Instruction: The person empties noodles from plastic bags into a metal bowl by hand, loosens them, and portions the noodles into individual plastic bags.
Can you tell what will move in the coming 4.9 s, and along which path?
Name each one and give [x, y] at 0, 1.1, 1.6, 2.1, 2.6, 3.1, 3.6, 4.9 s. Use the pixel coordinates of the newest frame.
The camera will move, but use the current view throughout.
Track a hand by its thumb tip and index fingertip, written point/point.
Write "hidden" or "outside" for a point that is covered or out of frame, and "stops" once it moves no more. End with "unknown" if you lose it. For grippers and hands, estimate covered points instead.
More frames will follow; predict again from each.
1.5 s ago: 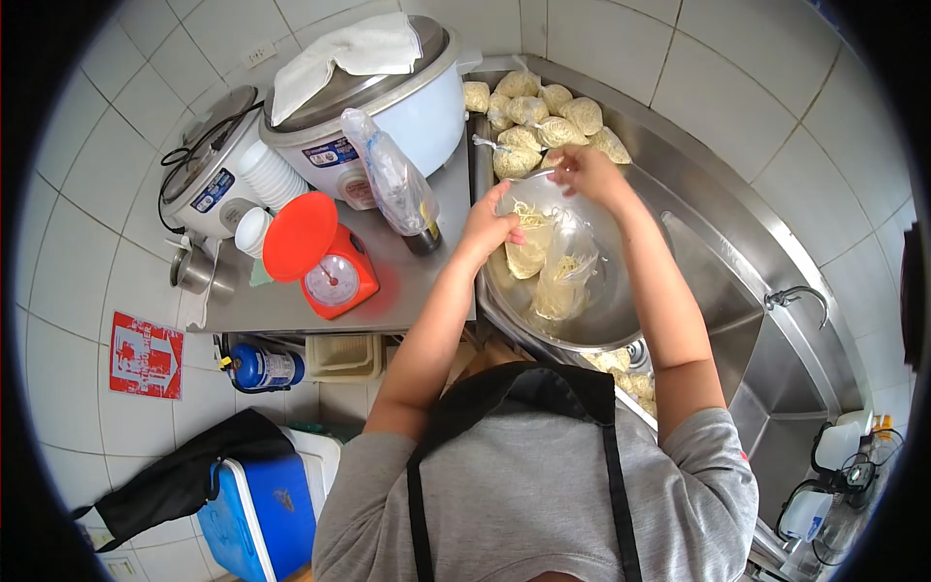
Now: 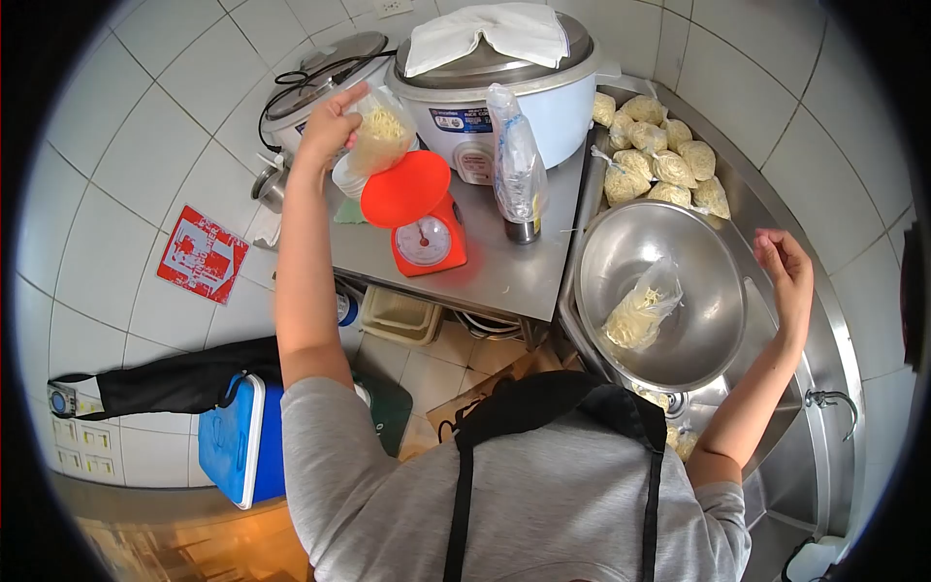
clear plastic bag full of noodles: [381, 131] [389, 185] [398, 172] [586, 309] [516, 269] [527, 249] [511, 249] [516, 256]
left hand: [357, 122]/[368, 85] [448, 199]/[451, 181] [359, 172]/[355, 122] [517, 240]/[545, 202] [460, 228]/[492, 206] [496, 230]/[509, 203] [410, 228]/[412, 202] [402, 244]/[400, 221]
right hand: [763, 238]/[758, 237] [713, 247]/[715, 242] [705, 255]/[703, 247] [609, 285]/[618, 286] [548, 249]/[543, 242] [527, 258]/[535, 189] [496, 220]/[496, 215] [498, 216]/[504, 216]

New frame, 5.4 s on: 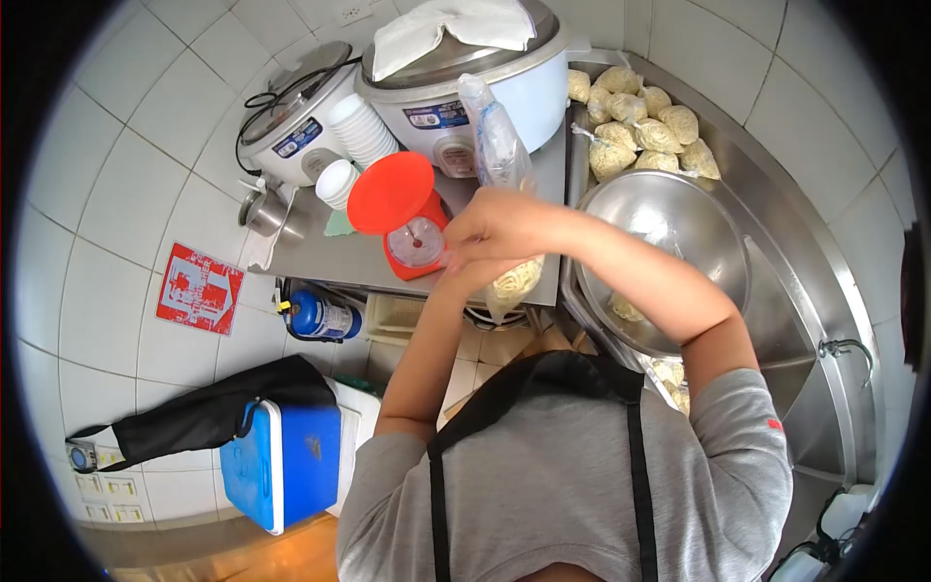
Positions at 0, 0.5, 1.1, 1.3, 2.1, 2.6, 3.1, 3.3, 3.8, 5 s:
clear plastic bag full of noodles: [514, 279] [519, 287] [525, 296] [522, 304] [527, 284] [529, 273] [512, 290] [502, 300] [508, 199] [561, 324]
left hand: [533, 260]/[525, 227] [536, 237]/[530, 205] [547, 252]/[547, 221] [546, 262]/[547, 231] [542, 243]/[534, 234] [535, 244]/[529, 245] [547, 256]/[538, 246] [555, 276]/[551, 262] [515, 197]/[500, 206] [562, 266]/[554, 262]
right hand: [460, 258]/[469, 249] [459, 261]/[465, 257] [475, 244]/[487, 234] [481, 258]/[495, 255] [476, 270]/[483, 261] [483, 298]/[487, 291] [558, 262]/[550, 248] [603, 261]/[602, 253] [496, 224]/[489, 239] [571, 299]/[583, 269]

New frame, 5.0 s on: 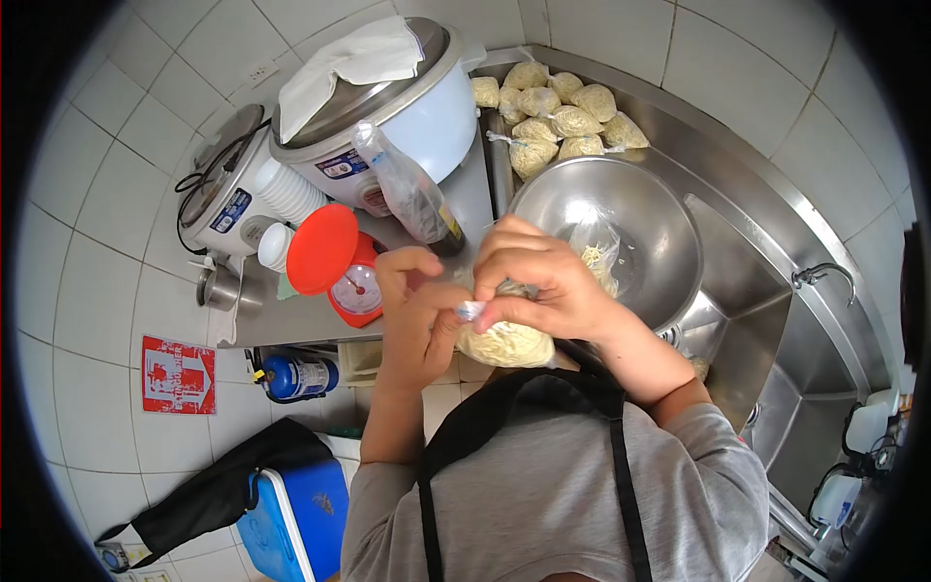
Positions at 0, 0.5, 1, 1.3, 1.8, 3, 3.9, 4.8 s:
clear plastic bag full of noodles: [506, 339] [488, 375] [555, 331] [543, 93] [539, 64] [539, 64] [539, 64] hidden
clear plastic bag with a few noodles: [596, 259] [596, 259] [596, 259] [596, 259] [596, 259] [464, 159] [480, 189] hidden
left hand: [466, 298]/[459, 295] [443, 326]/[428, 329] [550, 276]/[520, 223] [515, 258]/[501, 221] [499, 312]/[505, 305] [406, 332]/[411, 326] [494, 255]/[491, 229] [696, 340]/[713, 318]
right hand: [479, 329]/[483, 297] [447, 341]/[454, 322] [528, 237]/[533, 238] [548, 20]/[557, 23] [586, 263]/[566, 242] [453, 114]/[460, 123] [700, 303]/[720, 289] [721, 541]/[725, 537]

